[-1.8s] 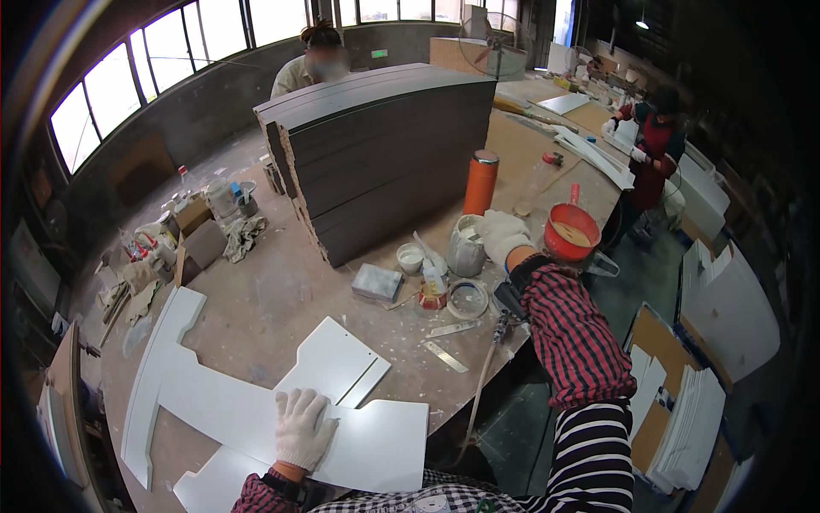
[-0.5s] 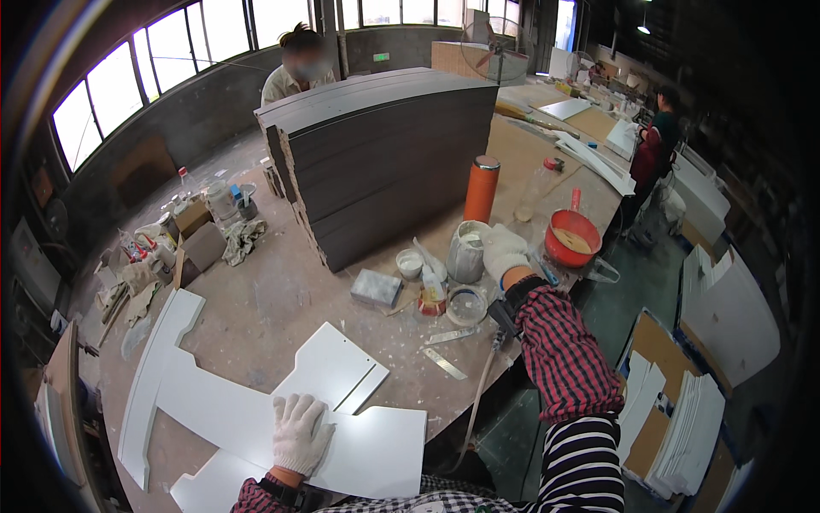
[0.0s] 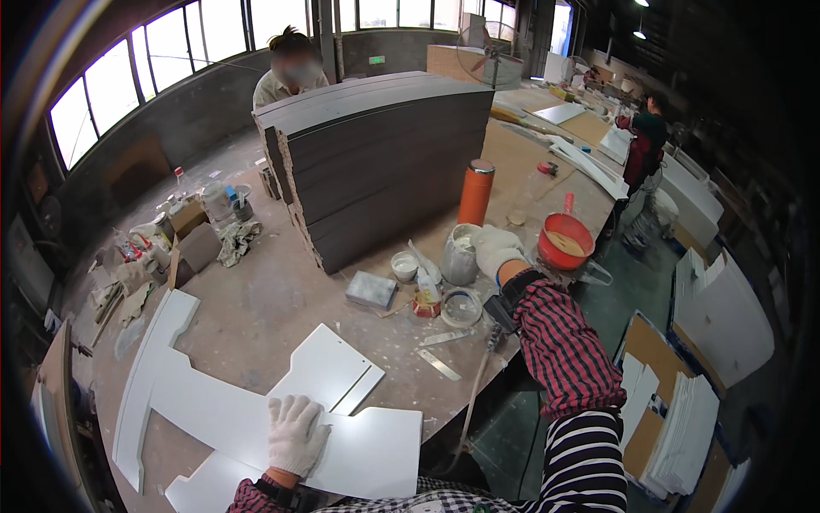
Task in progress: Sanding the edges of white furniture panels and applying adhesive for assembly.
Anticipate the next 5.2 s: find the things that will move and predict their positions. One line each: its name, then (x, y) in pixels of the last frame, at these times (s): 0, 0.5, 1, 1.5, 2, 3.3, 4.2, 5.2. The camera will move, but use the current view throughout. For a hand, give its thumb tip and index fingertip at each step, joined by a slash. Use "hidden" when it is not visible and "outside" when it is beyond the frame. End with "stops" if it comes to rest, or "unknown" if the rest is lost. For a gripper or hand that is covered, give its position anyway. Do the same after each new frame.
small metal putty scraper: (466, 241) (464, 243) (484, 242) (452, 412) (434, 413) (433, 434) (431, 434) (432, 415)
right hand: (483, 247)/(481, 243) (474, 243)/(476, 240) (495, 246)/(491, 240) (471, 421)/(457, 410) (448, 426)/(438, 412) (449, 449)/(434, 432) (452, 445)/(436, 431) (442, 430)/(434, 411)

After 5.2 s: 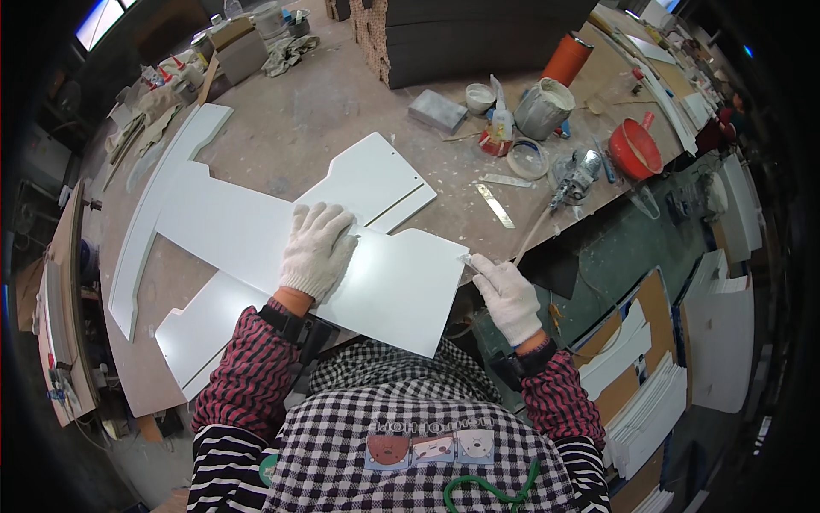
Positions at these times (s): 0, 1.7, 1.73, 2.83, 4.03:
small metal putty scraper: (470, 262) (460, 301) (458, 301) (455, 304) (469, 255)
right hand: (476, 282)/(474, 258) (473, 323)/(463, 302) (473, 325)/(463, 303) (470, 322)/(459, 304) (477, 276)/(472, 253)

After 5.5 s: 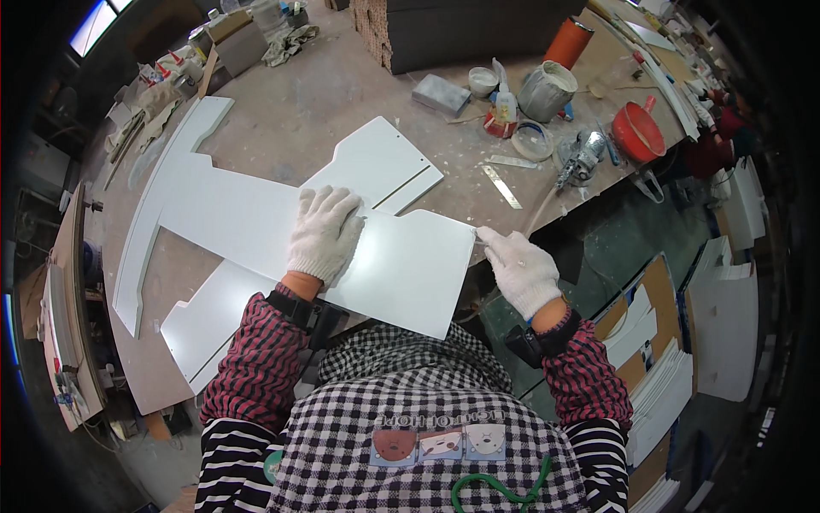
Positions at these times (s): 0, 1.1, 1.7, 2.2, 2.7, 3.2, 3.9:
white notched panel with one plain face: (292, 235) (292, 235) (292, 235) (292, 235) (292, 235) (263, 229) (256, 232)
small metal putty scraper: (479, 235) (485, 241) (500, 261) (474, 203) (490, 182) (503, 196) (490, 183)
left hand: (360, 220)/(356, 203) (360, 220)/(357, 202) (350, 221)/(349, 201) (350, 220)/(350, 201) (355, 221)/(355, 202) (361, 219)/(357, 205) (312, 270)/(317, 250)
right hand: (490, 251)/(485, 234) (490, 257)/(486, 237) (496, 277)/(488, 259) (472, 212)/(480, 218) (484, 197)/(482, 193) (503, 227)/(512, 217) (445, 296)/(432, 292)

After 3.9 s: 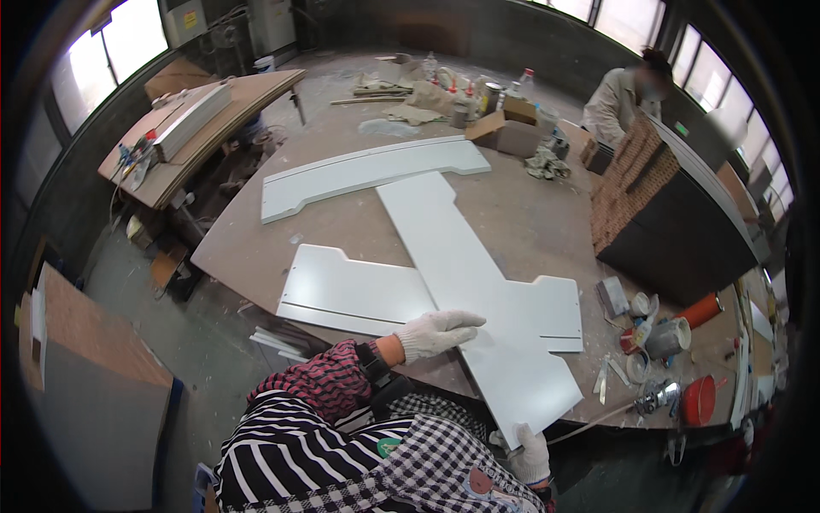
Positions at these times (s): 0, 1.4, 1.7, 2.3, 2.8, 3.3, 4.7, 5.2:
white notched panel with one plain face: (464, 280) (439, 333) (449, 338) (446, 333) (478, 307) (461, 259) (456, 209) (445, 207)
left hand: (470, 337)/(478, 327) (432, 316)/(441, 295) (438, 318)/(449, 303) (435, 318)/(443, 301) (425, 289)/(442, 292) (430, 257)/(437, 258) (249, 205)/(244, 204) (291, 208)/(285, 206)
right hand: (525, 424)/(512, 416) (528, 430)/(534, 409) (527, 432)/(533, 412) (522, 434)/(531, 410) (549, 434)/(538, 419) (561, 397)/(545, 395) (544, 400)/(533, 398) (552, 398)/(542, 396)

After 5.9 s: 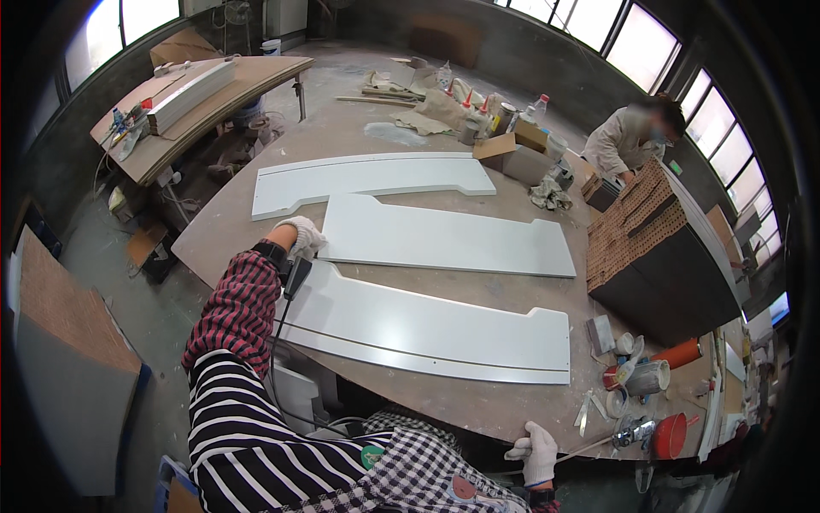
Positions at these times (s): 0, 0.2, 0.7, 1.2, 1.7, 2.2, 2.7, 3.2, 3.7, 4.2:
white notched panel with groove: (374, 176) (374, 176) (374, 176) (377, 185) (380, 185) (379, 195) (378, 199) (369, 221) (394, 284) (444, 297)
left hand: (327, 239)/(314, 250) (334, 251)/(323, 260) (243, 198)/(238, 205) (258, 209)/(245, 215) (250, 204)/(247, 214) (244, 207)/(238, 218) (239, 206)/(235, 220) (214, 227)/(219, 240) (260, 370)/(266, 374) (390, 419)/(385, 433)
right hand: (534, 427)/(524, 426) (537, 432)/(528, 430) (542, 365)/(531, 366) (491, 209)/(506, 197) (477, 198)/(497, 188) (484, 203)/(492, 213) (490, 203)/(498, 218) (497, 230)/(501, 240) (512, 298)/(511, 292) (467, 450)/(458, 441)

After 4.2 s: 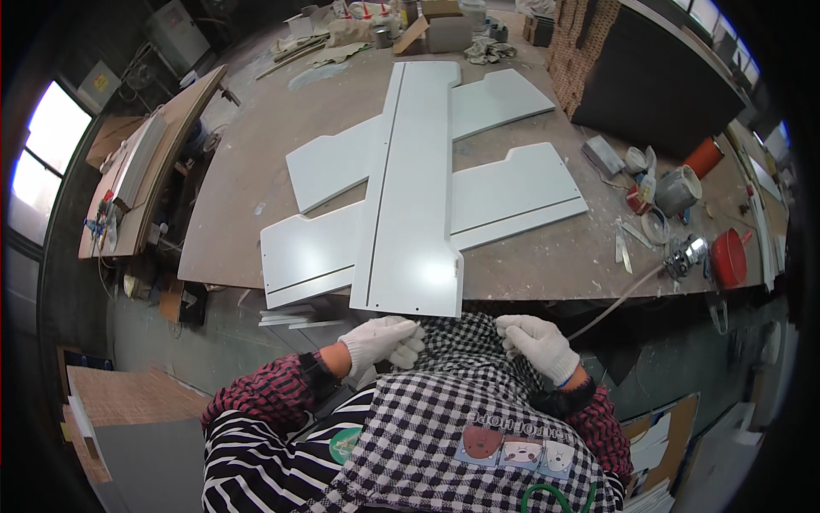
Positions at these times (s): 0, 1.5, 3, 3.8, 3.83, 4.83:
white notched panel with groove: (413, 180) (472, 199) (458, 214) (467, 189) stops
pneumatic orbital sander with hose: (685, 258) (685, 258) (685, 258) (681, 241) (681, 245) (560, 371)
left hand: (414, 323)/(419, 341) (451, 299)/(450, 283) (477, 203)/(467, 173) (479, 204)/(469, 174) (480, 204)/(469, 174) (489, 213)/(480, 180)
right hand: (509, 329)/(498, 323) (531, 335)/(541, 315) (502, 339)/(509, 341) (668, 238)/(695, 241) (669, 238)/(696, 241) (557, 390)/(595, 343)

